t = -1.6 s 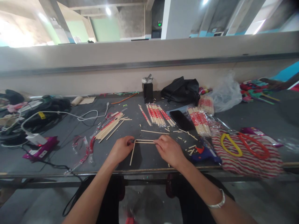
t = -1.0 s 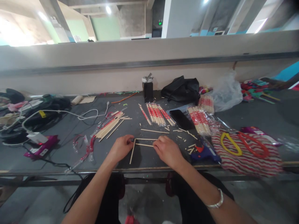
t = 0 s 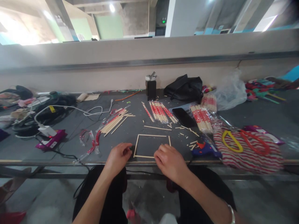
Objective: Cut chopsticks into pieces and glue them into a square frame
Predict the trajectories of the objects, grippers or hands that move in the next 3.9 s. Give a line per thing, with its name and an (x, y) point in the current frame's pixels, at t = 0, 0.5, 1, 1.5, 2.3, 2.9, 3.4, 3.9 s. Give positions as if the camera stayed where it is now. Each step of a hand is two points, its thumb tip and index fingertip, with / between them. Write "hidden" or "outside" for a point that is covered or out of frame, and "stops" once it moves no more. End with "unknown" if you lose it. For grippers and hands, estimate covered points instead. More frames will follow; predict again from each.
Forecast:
short wooden chopstick piece: (136, 146) (136, 146) (136, 146) (136, 146) (135, 147) (133, 147) (133, 142) (131, 137)
blue hot glue gun: (205, 149) (205, 149) (205, 149) (205, 147) (218, 151) (183, 130) (182, 131) (175, 131)
left hand: (130, 151)/(133, 146) (132, 153)/(135, 148) (131, 146)/(133, 142) (137, 135)/(135, 138) (137, 138)/(135, 141) (134, 141)/(135, 142) (135, 136)/(135, 136) (134, 131)/(132, 129)
right hand: (157, 156)/(158, 160) (157, 157)/(158, 161) (182, 143)/(180, 142) (199, 145)/(218, 146) (213, 155)/(227, 146) (177, 138)/(178, 133) (176, 138)/(176, 131) (171, 141)/(173, 135)

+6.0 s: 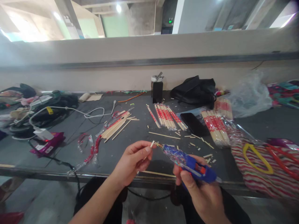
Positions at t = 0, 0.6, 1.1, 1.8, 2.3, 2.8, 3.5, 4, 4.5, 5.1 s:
short wooden chopstick piece: (146, 157) (146, 157) (146, 158) (146, 158) (146, 158) (146, 158) (138, 149) (135, 145) stops
long wooden chopstick piece: (163, 147) (163, 147) (163, 147) (163, 147) (163, 147) (163, 147) (163, 147) (163, 147) (163, 147) (156, 145)
blue hot glue gun: (192, 166) (193, 166) (193, 167) (192, 166) (192, 166) (192, 165) (219, 154) (210, 151) (210, 151) (206, 151)
left hand: (152, 148)/(155, 147) (152, 149)/(155, 148) (153, 149)/(156, 149) (153, 149)/(156, 148) (153, 149)/(156, 149) (152, 148)/(155, 149) (142, 140)/(145, 139) (138, 137)/(141, 136) stops
right hand: (182, 169)/(183, 162) (184, 170)/(185, 163) (183, 171)/(184, 163) (182, 170)/(184, 163) (183, 171)/(184, 163) (183, 170)/(182, 162) (205, 151)/(208, 144) (200, 152)/(207, 135) (207, 149)/(219, 138) (160, 144)/(160, 147)

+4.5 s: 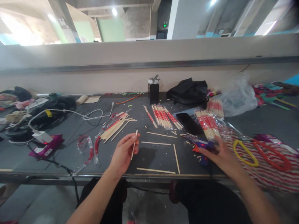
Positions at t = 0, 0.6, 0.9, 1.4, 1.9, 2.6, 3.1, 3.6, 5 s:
short wooden chopstick piece: (134, 145) (133, 145) (134, 145) (137, 147) stops
left hand: (137, 136)/(140, 135) (136, 136)/(139, 136) (138, 136)/(142, 136) (142, 139)/(145, 139) (143, 140)/(146, 141) stops
right hand: (201, 146)/(212, 135) (158, 143)/(158, 145) (163, 146)/(161, 144) (163, 151)/(160, 150) stops

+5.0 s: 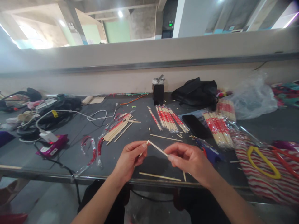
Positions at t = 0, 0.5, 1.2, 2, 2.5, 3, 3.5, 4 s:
short wooden chopstick piece: (141, 153) (141, 153) (138, 158) stops
long wooden chopstick piece: (164, 153) (166, 155) (158, 149) stops
left hand: (148, 145)/(150, 145) (148, 146)/(150, 145) (144, 150)/(144, 150) (139, 146)/(143, 144) (141, 147)/(143, 145) stops
right hand: (168, 157)/(164, 156) (166, 159)/(163, 151) (160, 150)/(159, 151) (154, 148)/(152, 149) stops

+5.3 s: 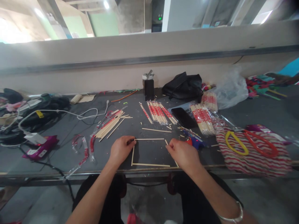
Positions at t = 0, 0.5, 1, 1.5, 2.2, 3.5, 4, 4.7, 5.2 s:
right hand: (168, 145)/(172, 149) (167, 143)/(170, 148) (167, 142)/(169, 147) (166, 141)/(169, 145) (166, 138)/(167, 142) (166, 140)/(169, 144) (166, 142)/(169, 146) (165, 141)/(167, 144) (143, 141)/(142, 139)

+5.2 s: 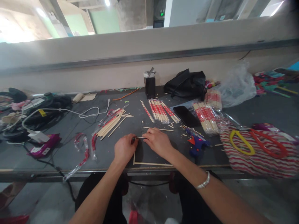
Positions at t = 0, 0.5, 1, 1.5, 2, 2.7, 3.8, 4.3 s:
short wooden chopstick piece: (135, 152) (134, 151) (135, 149) (124, 149) (128, 154) (125, 147) (124, 141) (124, 141)
long wooden chopstick piece: (149, 138) (150, 138) (154, 137) (142, 135) (142, 136) (140, 135) (140, 130) (140, 129)
blue hot glue gun: (198, 142) (198, 142) (198, 142) (198, 142) (196, 138) hidden (189, 135) (187, 137)
left hand: (136, 139)/(136, 140) (138, 139)/(138, 136) (140, 137)/(141, 136) (130, 134)/(129, 136) (137, 134)/(137, 132) (151, 133)/(151, 135) (153, 129)/(157, 129) (153, 130)/(157, 131)
right hand: (145, 139)/(143, 138) (142, 137)/(144, 138) (144, 138)/(141, 137) (167, 130)/(167, 128) (187, 138)/(191, 140) unknown

